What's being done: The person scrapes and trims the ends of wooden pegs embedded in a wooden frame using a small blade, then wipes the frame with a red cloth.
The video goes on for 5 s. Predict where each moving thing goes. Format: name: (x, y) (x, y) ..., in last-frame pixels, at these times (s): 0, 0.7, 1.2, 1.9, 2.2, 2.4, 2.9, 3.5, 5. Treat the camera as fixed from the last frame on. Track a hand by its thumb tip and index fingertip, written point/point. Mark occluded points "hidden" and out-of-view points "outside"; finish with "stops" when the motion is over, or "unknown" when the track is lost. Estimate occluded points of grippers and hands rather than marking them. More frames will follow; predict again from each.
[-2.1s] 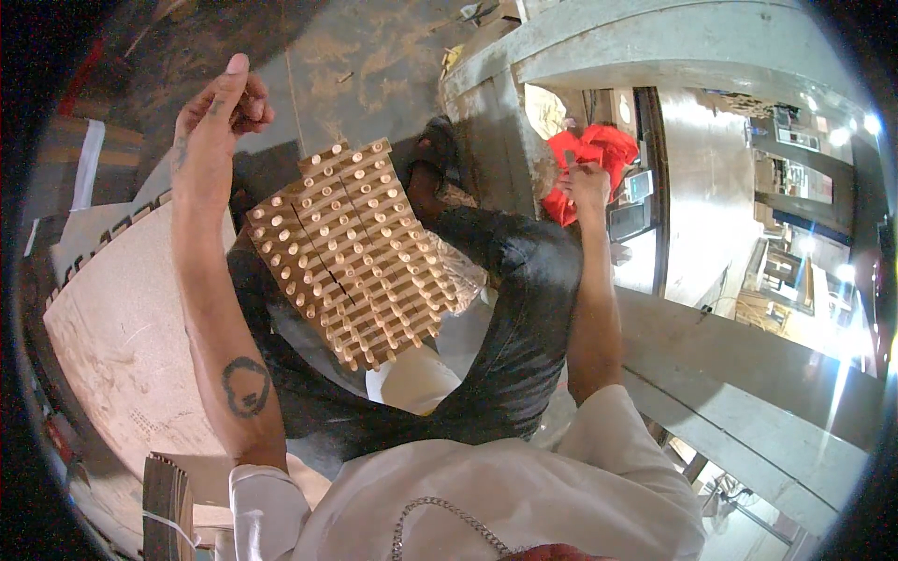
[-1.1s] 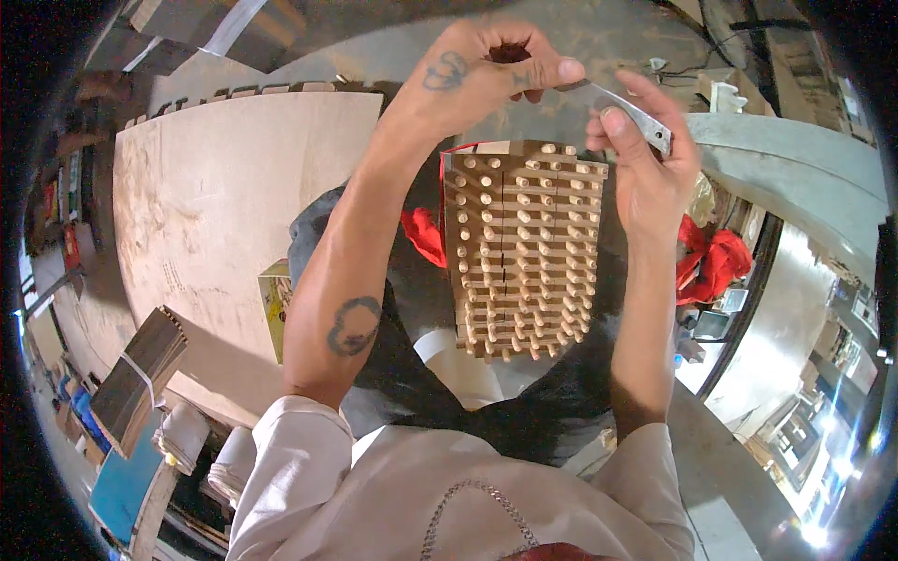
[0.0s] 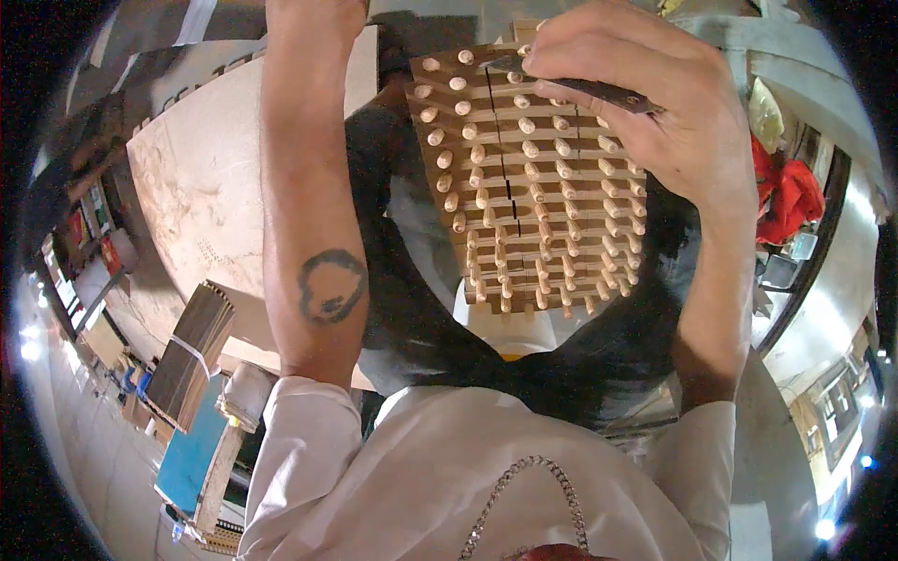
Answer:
small metal blade: (578, 86) (553, 88) (557, 111) (544, 116) (543, 106) (544, 91) (568, 70) (569, 66) outside
right hand: (579, 91)/(552, 62) (546, 98)/(524, 66) (572, 126)/(554, 104) (546, 119)/(527, 92) (535, 108)/(517, 84) (539, 99)/(520, 74) (580, 85)/(538, 57) (564, 87)/(543, 68) (725, 14)/(704, 17)

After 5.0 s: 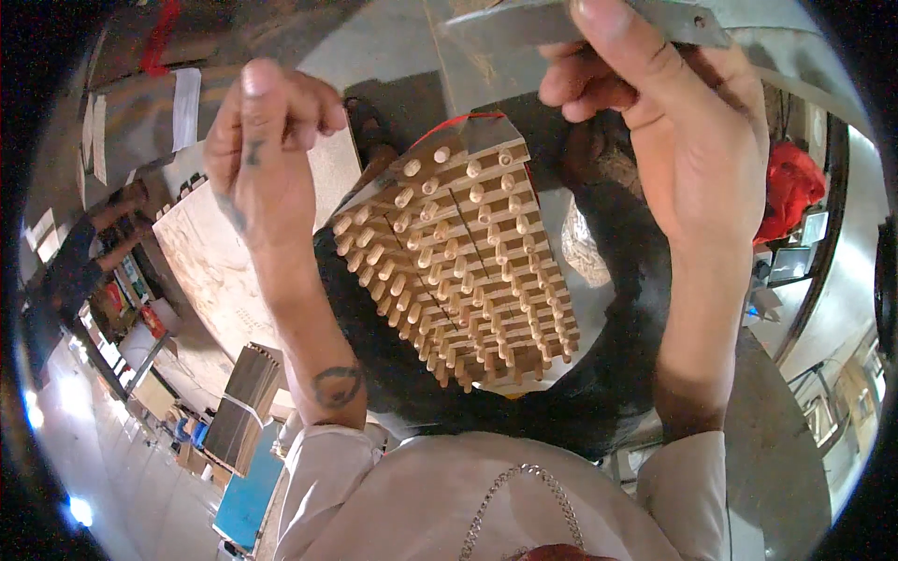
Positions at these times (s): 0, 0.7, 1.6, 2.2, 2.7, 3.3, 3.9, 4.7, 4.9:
small metal blade: (575, 21) hidden hidden outside outside outside (765, 199) hidden hidden
bundle of wooden slats with pegs: (452, 259) (452, 259) (452, 259) (452, 259) (452, 259) (452, 259) (475, 265) (496, 422) (511, 459)
left hand: (260, 72)/(301, 112) (326, 38)/(348, 41) (308, 28)/(323, 24) (195, 57)/(256, 49) (422, 94)/(426, 101) (418, 129)/(416, 144) (337, 167)/(343, 132) (530, 303)/(512, 252) (536, 306)/(549, 257)
right hand: (590, 56)/(576, 65) (665, 57)/(637, 50) outside outside outside outside (773, 208)/(764, 178) (700, 268)/(732, 268) (665, 296)/(689, 280)

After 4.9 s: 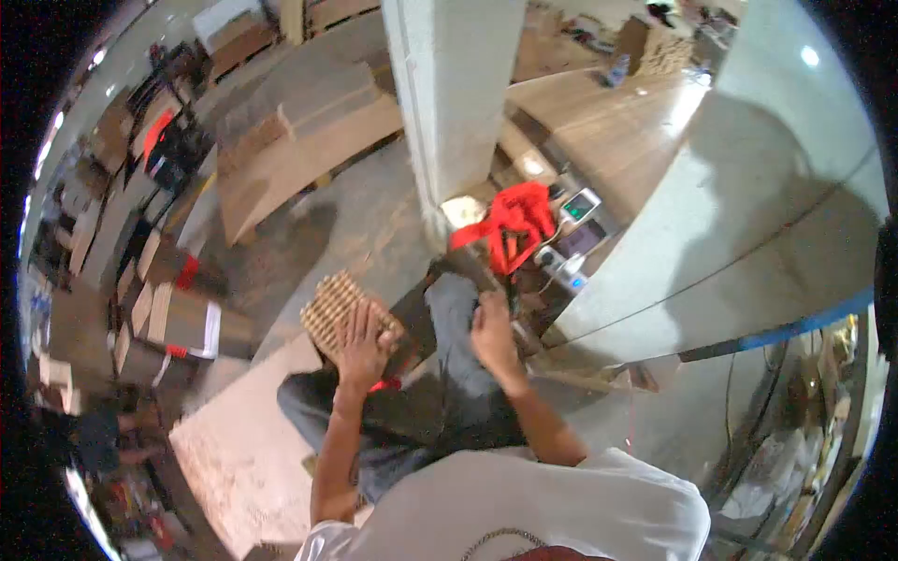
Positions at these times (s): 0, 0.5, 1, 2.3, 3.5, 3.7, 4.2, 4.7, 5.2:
bundle of wooden slats with pegs: (351, 323) (359, 334) (361, 330) (398, 320) (384, 343) (381, 342) (387, 344) (365, 304) (352, 273)
left hand: (392, 338)/(376, 304) (358, 289)/(348, 283) (343, 279)/(323, 283) (316, 379)/(304, 380) (289, 384)/(280, 380) (288, 384)/(280, 379) (288, 384)/(279, 380) (284, 380)/(276, 379) (287, 375)/(279, 377)
right hand: (479, 313)/(486, 297) (504, 321)/(511, 291) (476, 298)/(480, 277) (386, 257)/(396, 268) (388, 290)/(407, 298) (369, 295)/(388, 300) (372, 293)/(392, 300) (358, 239)/(374, 243) (413, 241)/(420, 247)

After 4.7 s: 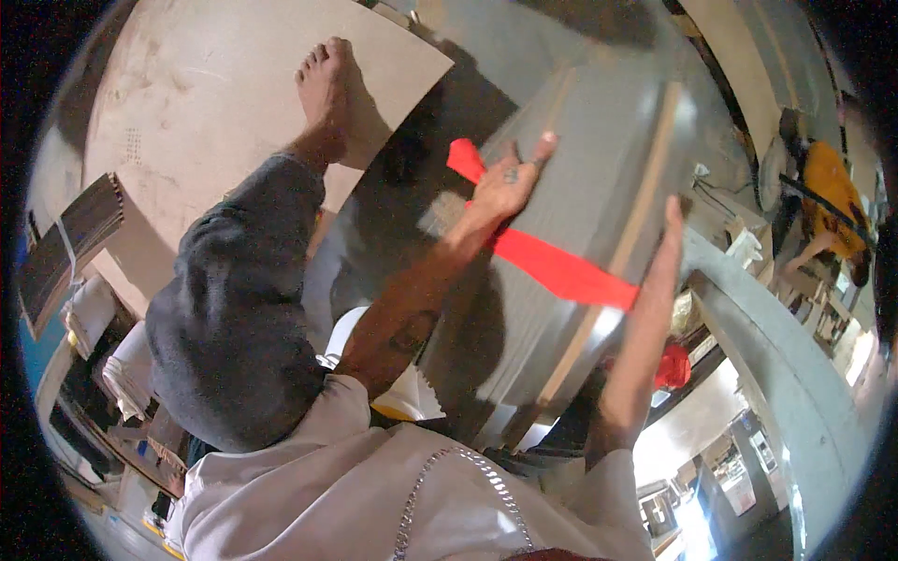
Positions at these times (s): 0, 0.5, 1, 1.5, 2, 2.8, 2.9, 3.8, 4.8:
bundle of wooden slats with pegs: (568, 259) (621, 228) (619, 299) (619, 293) (621, 328) (603, 337) stops
red cloth: (672, 366) (672, 366) (672, 366) (672, 366) (672, 366) (672, 366) (672, 366) (707, 437) (474, 154)
left hand: (340, 59)/(333, 44) (352, 60)/(339, 47) (454, 127)/(449, 92) (603, 160)/(591, 138) (589, 277)/(604, 256) (510, 38)/(543, 12) outside outside/(434, 20) (398, 65)/(432, 15)
right hand: (671, 204)/(650, 194) (660, 303)/(642, 270) (647, 352)/(635, 294) (672, 275)/(645, 225) (642, 265)/(642, 240) (635, 288)/(654, 264) (636, 286)/(655, 263) (726, 432)/(726, 431) (620, 393)/(620, 417)

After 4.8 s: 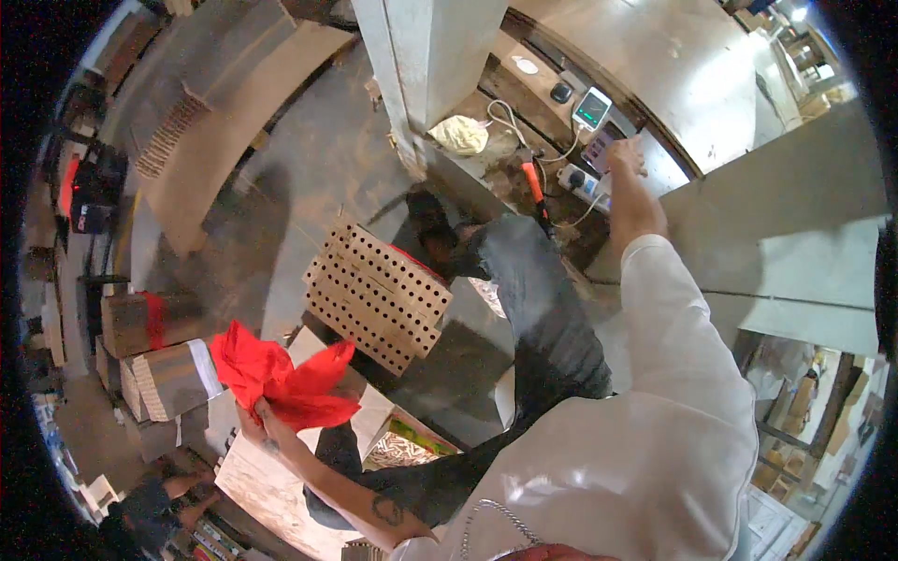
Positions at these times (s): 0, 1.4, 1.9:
red cloth: (281, 379) (284, 430) (355, 413)
left hand: (255, 400)/(245, 387) (282, 421)/(275, 386) (317, 414)/(321, 403)
right hand: (606, 145)/(640, 138) (326, 447)/(299, 366) (396, 401)/(358, 396)

